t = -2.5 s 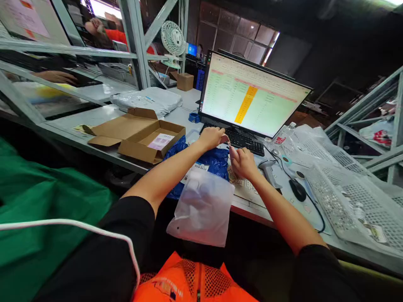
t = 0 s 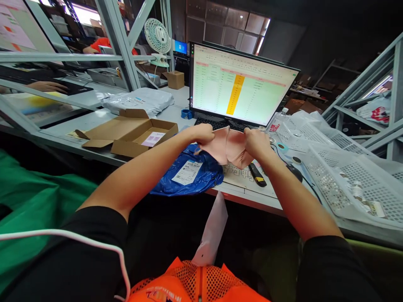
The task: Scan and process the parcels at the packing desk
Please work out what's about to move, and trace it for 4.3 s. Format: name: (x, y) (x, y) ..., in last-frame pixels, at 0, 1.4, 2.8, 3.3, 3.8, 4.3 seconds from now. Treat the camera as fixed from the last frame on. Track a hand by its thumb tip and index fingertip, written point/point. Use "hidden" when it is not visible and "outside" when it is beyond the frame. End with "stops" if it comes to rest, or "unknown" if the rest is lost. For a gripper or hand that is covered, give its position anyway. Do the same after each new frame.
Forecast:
pink bra: (226, 147) (236, 164) (271, 146) (303, 84) (248, 110) (247, 123)
frosted plastic zip bag: (212, 230) (212, 230) (223, 214) (215, 149) (211, 155) (204, 161)
right hand: (249, 139)/(243, 137) (249, 141)/(244, 140) (276, 149)/(285, 142) (306, 101)/(318, 81) (250, 117)/(258, 108) (247, 125)/(252, 117)

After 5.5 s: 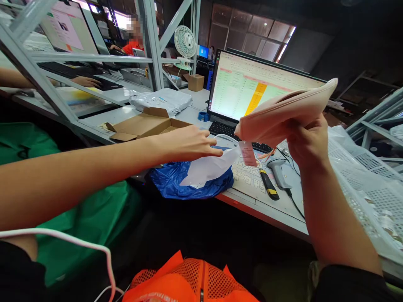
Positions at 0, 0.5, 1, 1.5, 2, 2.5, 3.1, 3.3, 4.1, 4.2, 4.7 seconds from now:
pink bra: (283, 113) (236, 149) (234, 167) (235, 155) (236, 173) (230, 152) (211, 156) (211, 158) (215, 158) (213, 156) (222, 156)
frosted plastic zip bag: (211, 164) (206, 176) (213, 176) (210, 166) (218, 176) (226, 152) (217, 154) (214, 156) (217, 156) (216, 154) (226, 152)
left hand: (202, 147)/(217, 154) (201, 156)/(221, 164) (214, 160)/(228, 169) (206, 151)/(225, 156) (212, 158)/(227, 165) (210, 141)/(221, 143) (200, 132)/(207, 136) (203, 134)/(209, 137) (199, 141)/(208, 141) (195, 139)/(203, 138) (208, 148)/(217, 148)
right hand: (284, 121)/(288, 104) (250, 146)/(245, 145) (248, 164)/(243, 165) (250, 154)/(245, 128) (239, 162)/(237, 167) (255, 146)/(246, 133) (232, 172)/(235, 151) (225, 170)/(230, 151) (241, 142)/(234, 134) (247, 142)/(243, 134) (241, 138)/(242, 141)

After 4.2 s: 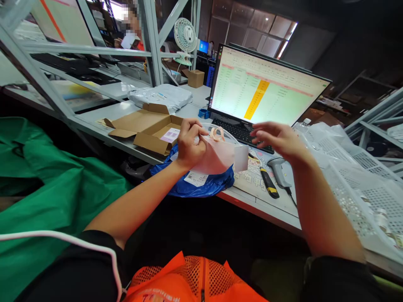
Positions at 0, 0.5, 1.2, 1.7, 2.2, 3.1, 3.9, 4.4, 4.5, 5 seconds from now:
pink bra: (215, 154) (225, 154) (216, 154) (221, 151) (223, 156) (222, 155) (223, 157) (223, 159) (222, 161) (226, 162)
frosted plastic zip bag: (219, 153) (229, 151) (221, 151) (226, 146) (226, 150) (222, 152) (224, 153) (225, 154) (225, 155) (229, 155)
left hand: (198, 137)/(206, 136) (211, 146)/(220, 147) (205, 138)/(207, 141) (207, 131)/(208, 135) (217, 142)/(219, 138) (241, 139)/(241, 138) (226, 143)/(223, 137) (234, 137)/(230, 138) (227, 138)/(226, 134) (216, 147)/(209, 153)
right hand: (250, 141)/(246, 133) (245, 137)/(245, 140) (240, 145)/(240, 139) (248, 135)/(251, 137) (247, 132)/(252, 135) (239, 135)/(241, 141) (242, 136)/(242, 142) (246, 136)/(248, 142) (250, 135)/(252, 141) (254, 139)/(255, 143)

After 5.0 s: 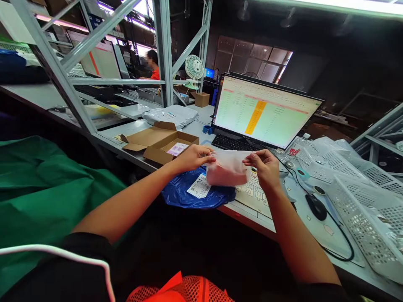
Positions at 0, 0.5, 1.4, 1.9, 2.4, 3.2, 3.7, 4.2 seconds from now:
pink bra: (226, 174) (224, 172) (226, 177) (228, 174) (224, 176) (212, 171) (190, 120) hidden
frosted plastic zip bag: (228, 167) (226, 166) (229, 173) (231, 167) (226, 169) (219, 164) (189, 120) hidden
brown cardboard mailer box: (161, 143) (161, 143) (161, 143) (161, 143) (161, 143) (161, 143) (162, 144) (153, 144)
left hand: (217, 159)/(210, 165) (211, 158)/(213, 153) (210, 186)/(210, 189) (206, 161)/(211, 162) (234, 151)/(235, 153) (220, 137)/(217, 142) (163, 153)/(157, 149) (163, 159)/(148, 151)
right hand: (250, 152)/(253, 156) (253, 152)/(256, 156) (252, 150)/(255, 154) (259, 150)/(262, 155) (245, 149)/(249, 154) (225, 174)/(232, 150) (200, 124)/(203, 118) unknown

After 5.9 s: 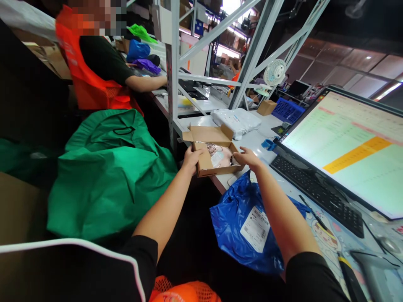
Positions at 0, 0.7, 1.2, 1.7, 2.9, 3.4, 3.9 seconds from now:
pink bra: (220, 156) (239, 170) (239, 175) stops
frosted plastic zip bag: (219, 156) (239, 170) (238, 174) stops
brown cardboard mailer box: (214, 153) (243, 159) (245, 164) (244, 161) stops
left hand: (206, 148)/(196, 141) (226, 143)/(222, 133) (227, 153)/(222, 145) (224, 162)/(221, 145) (228, 168)/(224, 149) (221, 155)/(226, 153) (221, 157)/(232, 146)
right hand: (233, 153)/(239, 146) (287, 149)/(270, 141) (282, 158)/(267, 153) (261, 160)/(268, 148) (258, 168)/(267, 154) (261, 172)/(265, 156) (262, 168)/(262, 157)

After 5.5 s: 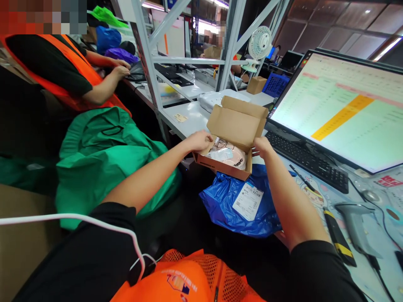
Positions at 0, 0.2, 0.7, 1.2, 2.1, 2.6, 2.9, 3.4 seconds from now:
pink bra: (227, 154) (228, 155) (227, 155) (226, 154) (216, 155) (225, 156) stops
frosted plastic zip bag: (225, 154) (226, 154) (226, 155) (225, 153) (215, 153) (223, 154) stops
brown cardboard mailer box: (231, 141) (232, 141) (231, 139) (231, 137) (225, 148) (226, 150) (229, 140) (229, 143)
left hand: (212, 145)/(212, 142) (214, 148)/(208, 135) (212, 152)/(213, 138) (214, 147)/(211, 137) (210, 147)/(208, 134) (216, 129)/(215, 128) (209, 124)/(208, 130) (211, 141)/(213, 127)

